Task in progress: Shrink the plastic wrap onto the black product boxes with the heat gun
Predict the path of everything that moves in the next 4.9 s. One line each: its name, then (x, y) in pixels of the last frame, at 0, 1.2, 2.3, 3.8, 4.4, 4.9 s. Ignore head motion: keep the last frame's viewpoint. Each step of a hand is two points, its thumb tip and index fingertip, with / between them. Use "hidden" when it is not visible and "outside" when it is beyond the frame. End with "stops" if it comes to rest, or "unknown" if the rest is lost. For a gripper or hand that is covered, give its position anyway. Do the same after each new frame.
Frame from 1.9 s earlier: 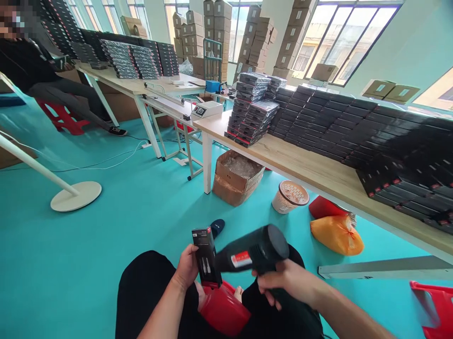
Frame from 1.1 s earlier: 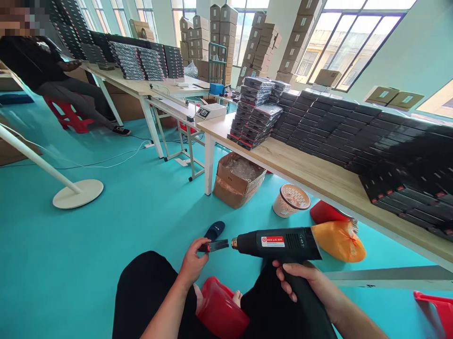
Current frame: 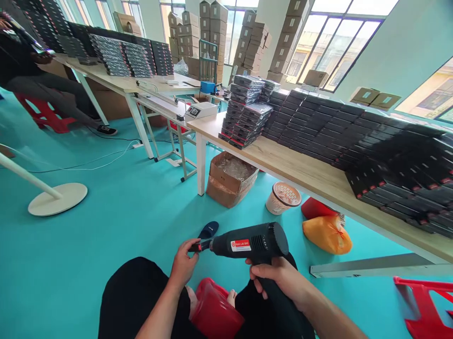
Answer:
black heat gun: (253, 243) (244, 245) (244, 255) (241, 233) (248, 226) (237, 264)
black product box in plastic wrap: (200, 246) (197, 247) (200, 251) (197, 262) (202, 261) (186, 251)
left hand: (198, 253)/(203, 241) (198, 252)/(203, 241) (201, 257)/(206, 246) (194, 241)/(205, 242) (195, 242)/(207, 243) (176, 246)/(181, 247)
right hand: (255, 265)/(252, 263) (248, 277)/(244, 270) (243, 285)/(239, 280) (240, 257)/(237, 257) (238, 243)/(237, 246) (239, 296)/(237, 308)

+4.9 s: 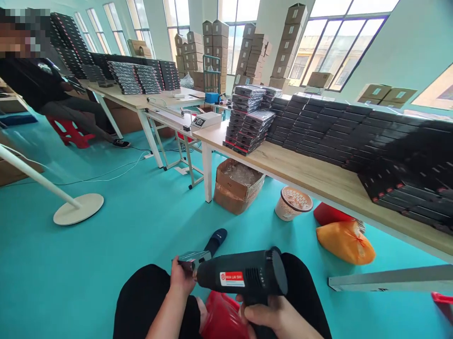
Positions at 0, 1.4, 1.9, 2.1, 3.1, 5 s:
black heat gun: (244, 273) (255, 257) (277, 267) (274, 263) (251, 281) (234, 300)
black product box in plastic wrap: (194, 259) (204, 263) (202, 258) (199, 261) (200, 262) (202, 266)
left hand: (184, 254)/(189, 254) (199, 253)/(201, 251) (195, 258)/(198, 248) (191, 258)/(192, 252) (191, 255)/(192, 253) (204, 246)/(198, 248)
right hand: (246, 308)/(245, 321) (258, 290)/(255, 284) (275, 287)/(267, 290) (275, 286)/(266, 289) (265, 322)/(269, 325) outside

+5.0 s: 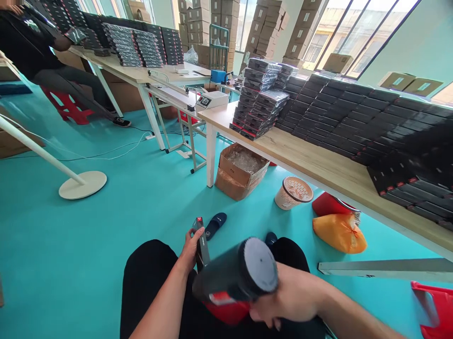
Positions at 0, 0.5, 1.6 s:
black heat gun: (235, 274) (245, 225) (280, 224)
black product box in plastic wrap: (201, 244) (209, 256) (210, 222)
left hand: (204, 226)/(198, 228) (204, 229)/(215, 232) (205, 226)/(205, 219)
right hand: (262, 318)/(265, 319) (252, 252)/(247, 250) (283, 240)/(273, 239)

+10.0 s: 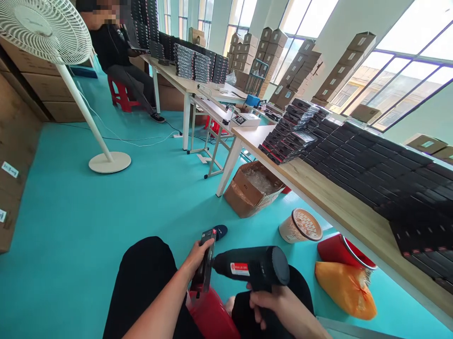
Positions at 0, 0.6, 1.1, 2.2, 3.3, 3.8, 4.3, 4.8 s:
black heat gun: (252, 265) (244, 240) (271, 276) (261, 279) (279, 246) (267, 235) (262, 236) (274, 223)
black product box in plastic wrap: (204, 263) (203, 262) (203, 253) (198, 240) (212, 262) (211, 262) (211, 259) (210, 258)
left hand: (212, 238)/(210, 242) (205, 233)/(213, 243) (200, 231)/(211, 234) (187, 229)/(202, 223) (211, 237)/(221, 246) (210, 237)/(218, 245) (209, 236)/(218, 244) (208, 237)/(218, 241)
right hand: (251, 296)/(249, 296) (247, 275)/(246, 271) (274, 306)/(262, 302) (256, 316)/(245, 321) (274, 263)/(263, 261) (259, 258)/(255, 256) (257, 274)/(253, 268) (269, 248)/(268, 246)

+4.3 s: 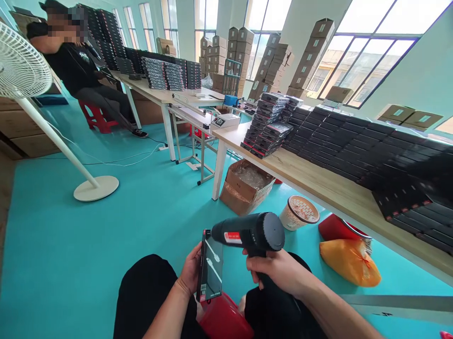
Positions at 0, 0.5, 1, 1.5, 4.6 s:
black heat gun: (249, 233) (259, 218) (253, 230) (255, 279) (263, 255)
black product box in plastic wrap: (211, 266) (209, 265) (208, 262) (205, 258) (210, 261)
left hand: (205, 243)/(216, 249) (205, 245)/(216, 246) (202, 242)/(216, 243) (198, 239)/(213, 239) (207, 254)/(209, 252)
right hand: (248, 271)/(245, 266) (257, 243)/(257, 241) (260, 261)/(258, 257) (263, 318)/(260, 312) (264, 276)/(256, 280)

